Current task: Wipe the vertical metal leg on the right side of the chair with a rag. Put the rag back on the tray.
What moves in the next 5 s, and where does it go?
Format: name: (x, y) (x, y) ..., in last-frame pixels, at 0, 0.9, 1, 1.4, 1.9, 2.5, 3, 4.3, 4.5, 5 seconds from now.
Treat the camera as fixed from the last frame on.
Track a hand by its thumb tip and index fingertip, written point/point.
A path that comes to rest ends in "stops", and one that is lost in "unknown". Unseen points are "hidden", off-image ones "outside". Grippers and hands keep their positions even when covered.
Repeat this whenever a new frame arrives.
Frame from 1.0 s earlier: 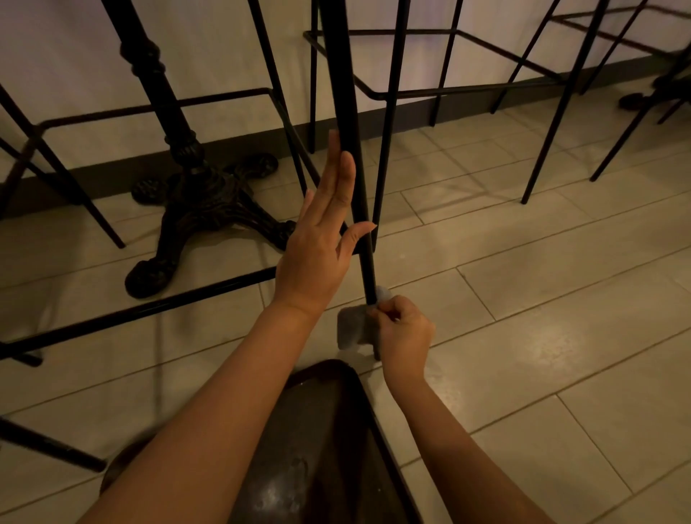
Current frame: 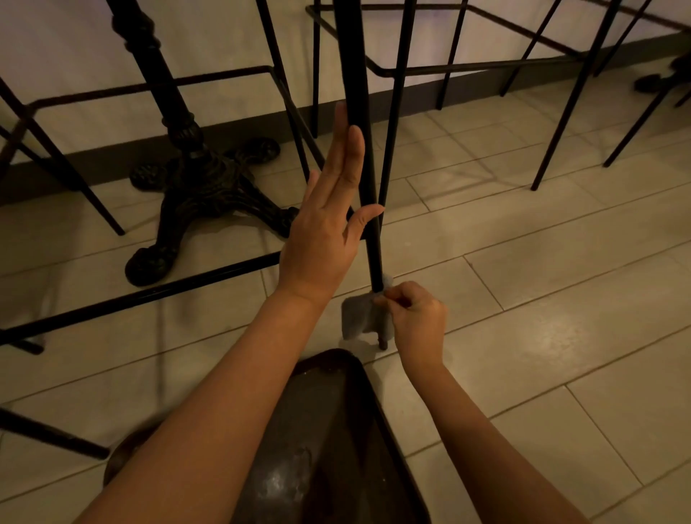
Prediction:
gray cleaning rag: (364, 314) (362, 321) (365, 326) (363, 312) (362, 283) (362, 263) (367, 248) (229, 256) (237, 263) (192, 332)
left hand: (386, 200)/(358, 123) (387, 208)/(363, 129) (386, 218)/(361, 139) (374, 231)/(354, 149) (364, 228)/(354, 154) (341, 238)/(329, 169) (348, 239)/(323, 168) (162, 155)/(177, 158) (152, 239)/(175, 229) (86, 240)/(188, 260)
right hand: (382, 297)/(384, 298) (379, 305)/(385, 307) (381, 314)/(385, 314) (378, 292)/(383, 293) (375, 258)/(380, 261) (377, 225)/(380, 231) (389, 207)/(392, 211) (332, 220)/(311, 224) (317, 176)/(284, 178) (184, 140)/(136, 147)

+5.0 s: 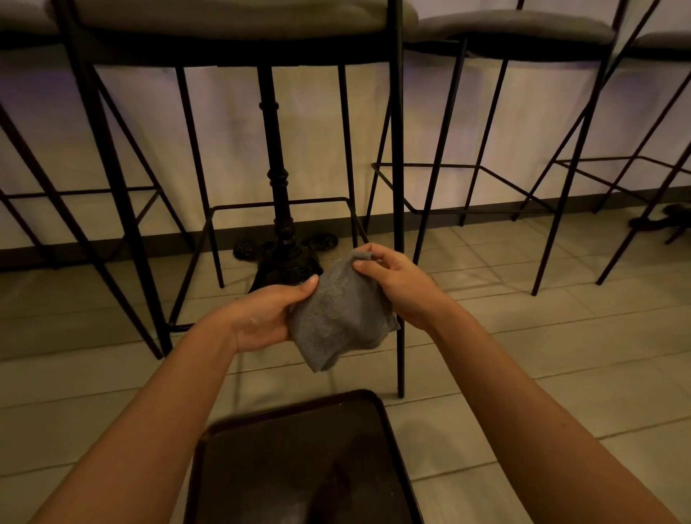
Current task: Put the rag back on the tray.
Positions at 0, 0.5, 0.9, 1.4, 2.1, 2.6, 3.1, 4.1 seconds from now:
gray cleaning rag: (341, 312) (325, 301) (318, 305) (323, 318) (309, 336) (298, 350) (295, 397) (300, 470)
left hand: (321, 280)/(339, 291) (292, 276)/(300, 273) (276, 266)/(280, 268) (294, 272)/(285, 271) (285, 324)/(298, 333) (273, 318)/(260, 323) (266, 369)/(261, 377) (270, 463)/(276, 451)
right hand: (354, 258)/(343, 258) (351, 256)/(344, 259) (352, 253)/(342, 258) (341, 263)/(335, 267) (321, 301)/(320, 298) (324, 310)/(319, 307) (320, 361)/(320, 359) (318, 447)/(321, 435)

